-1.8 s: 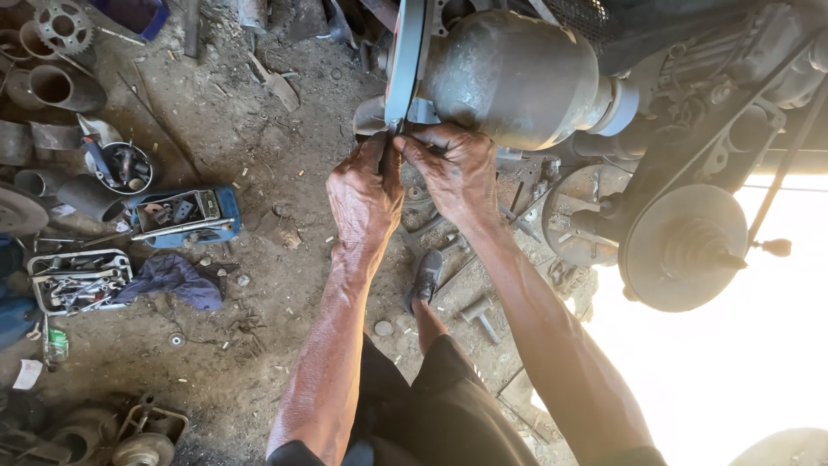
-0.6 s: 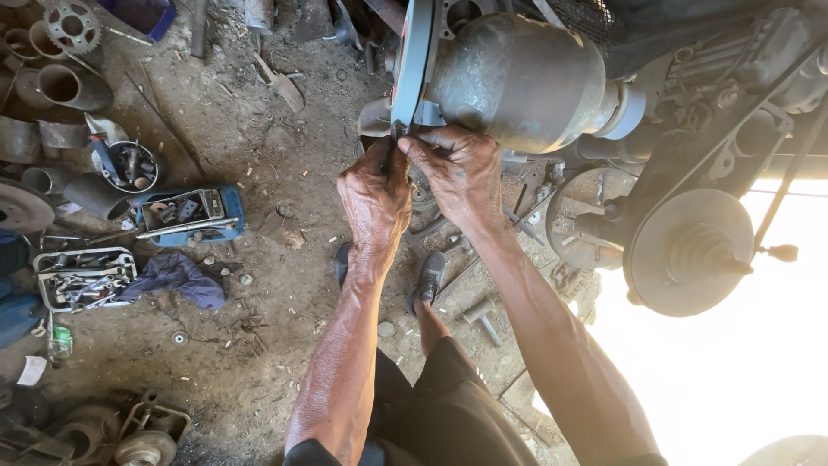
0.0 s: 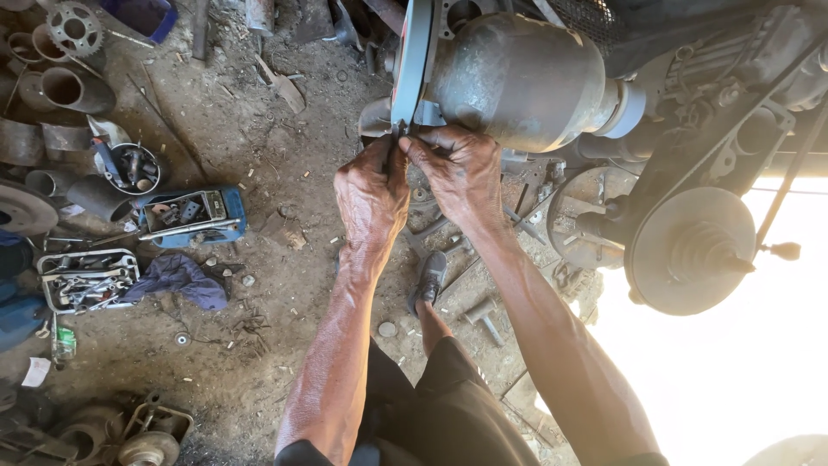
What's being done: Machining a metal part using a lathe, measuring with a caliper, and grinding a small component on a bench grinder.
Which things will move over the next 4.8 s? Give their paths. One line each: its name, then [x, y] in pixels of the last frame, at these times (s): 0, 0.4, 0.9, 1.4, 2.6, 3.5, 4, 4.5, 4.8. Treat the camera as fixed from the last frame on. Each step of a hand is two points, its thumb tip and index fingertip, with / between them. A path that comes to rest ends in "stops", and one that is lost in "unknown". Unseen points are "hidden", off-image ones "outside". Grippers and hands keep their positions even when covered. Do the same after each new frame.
small metal cutting tool bit: [399, 132] [400, 132] [400, 132] [398, 131] [392, 193] [392, 146] [397, 131] stops
left hand: [401, 137]/[406, 149] [401, 137]/[403, 146] [399, 138]/[402, 145] [404, 139]/[407, 146] [407, 206]/[421, 184] [392, 169]/[383, 160] [394, 151]/[389, 150] stops
right hand: [400, 137]/[407, 140] [403, 139]/[408, 142] [402, 139]/[407, 142] [403, 137]/[409, 141] [381, 203]/[405, 195] [397, 161]/[399, 151] [397, 140]/[404, 140] stops

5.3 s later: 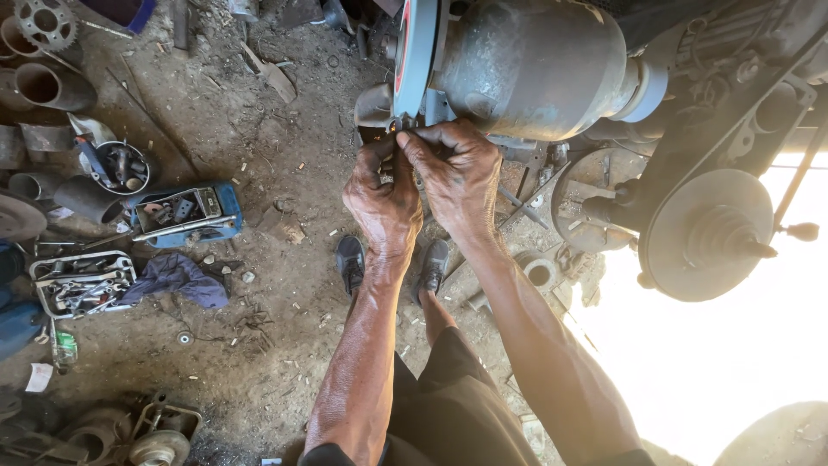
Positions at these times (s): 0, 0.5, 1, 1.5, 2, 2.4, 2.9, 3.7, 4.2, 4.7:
small metal cutting tool bit: [399, 126] [401, 132] [398, 128] [396, 127] [395, 128] [395, 128] [395, 126] [365, 194] [339, 218] [419, 296]
left hand: [398, 145]/[399, 145] [397, 150]/[396, 145] [394, 149]/[392, 138] [393, 147]/[393, 138] [390, 145]/[391, 136] [392, 143]/[392, 135] [389, 145]/[391, 137] [362, 204]/[354, 194] [348, 234]/[336, 232] [419, 301]/[423, 293]
right hand: [399, 133]/[406, 138] [397, 140]/[403, 139] [400, 136]/[405, 136] [397, 132]/[403, 135] [395, 131]/[400, 134] [395, 131]/[400, 134] [396, 132]/[402, 135] [467, 157]/[491, 126] [446, 205]/[459, 183] [516, 465]/[512, 456]

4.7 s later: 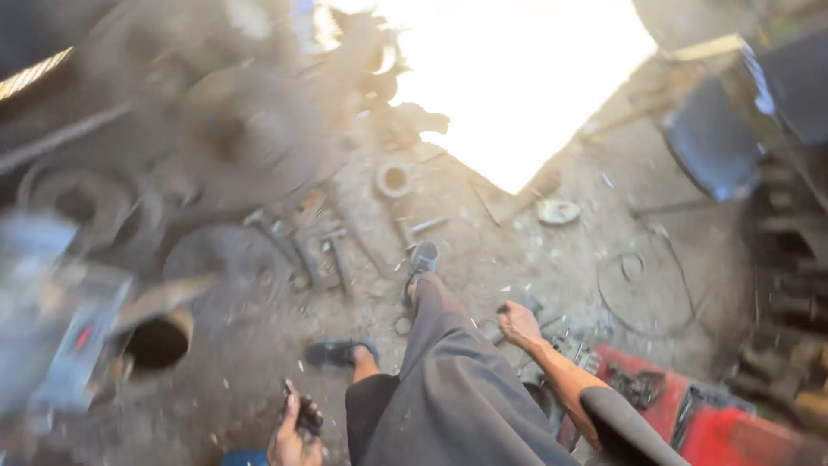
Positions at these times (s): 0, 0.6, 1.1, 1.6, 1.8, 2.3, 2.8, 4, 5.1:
small metal cutting tool bit: [290, 391] [552, 158] [779, 219] outside outside outside outside outside outside
left hand: [292, 395]/[291, 384] [542, 166]/[536, 170] unknown
right hand: [499, 317]/[495, 314] [635, 302]/[628, 302] [707, 328]/[693, 326] outside outside outside outside outside outside

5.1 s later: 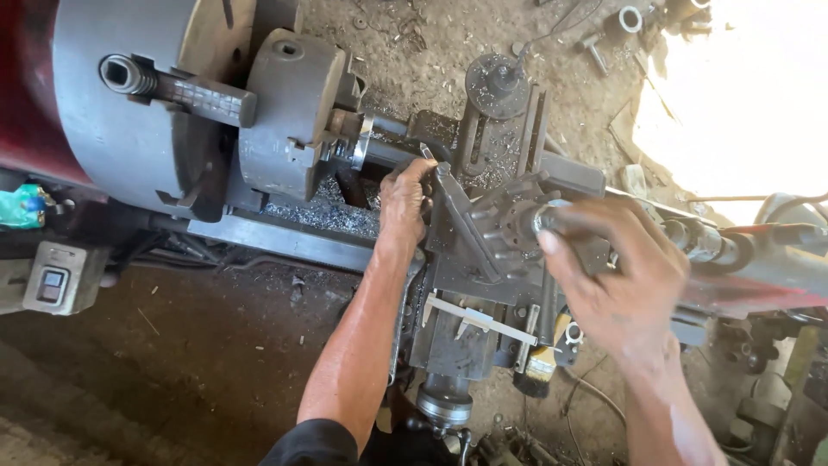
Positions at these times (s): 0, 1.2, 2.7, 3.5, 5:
small metal cutting tool bit: [427, 154] [436, 168] stops
adjustable wrench: [410, 274] [388, 283] [463, 162] [474, 247] [438, 269]
left hand: [432, 163]/[418, 162] [395, 333]/[381, 310] [360, 175]/[348, 124] [439, 300]/[410, 262] [390, 307]/[368, 291]
right hand: [549, 235]/[562, 214] [446, 153]/[454, 169] [464, 175]/[466, 168] [448, 170]/[443, 168] [626, 240]/[624, 208]

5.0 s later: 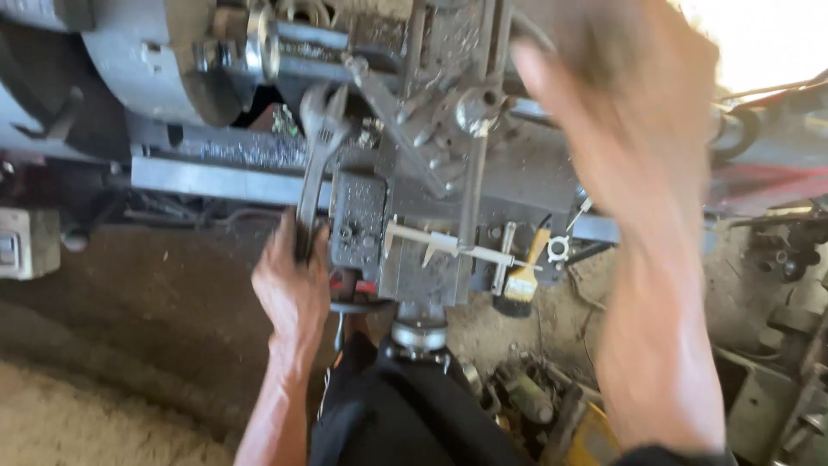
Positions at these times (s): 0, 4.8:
adjustable wrench: [314, 168] [311, 242]
left hand: [325, 232]/[300, 217] [352, 313]/[353, 314]

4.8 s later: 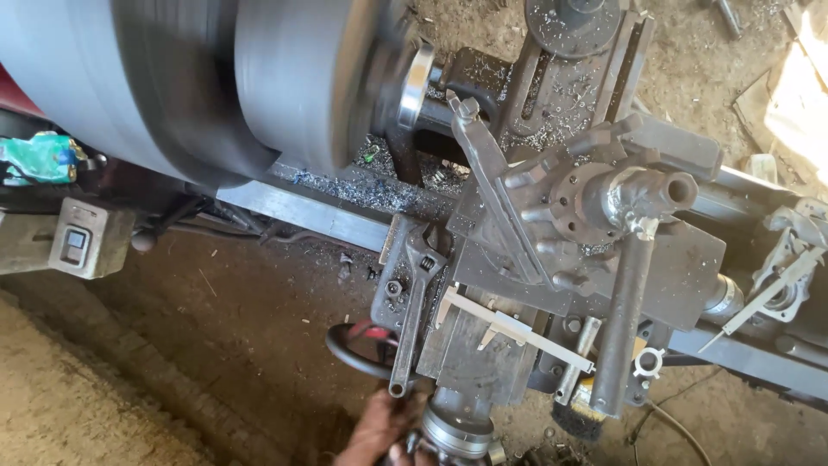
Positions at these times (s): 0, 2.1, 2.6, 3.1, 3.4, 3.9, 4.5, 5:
left hand: [411, 383]/[410, 381] [347, 335]/[346, 329] [345, 328]/[348, 339] [335, 327]/[345, 330] [338, 329]/[345, 330] [341, 321]/[347, 329] stops

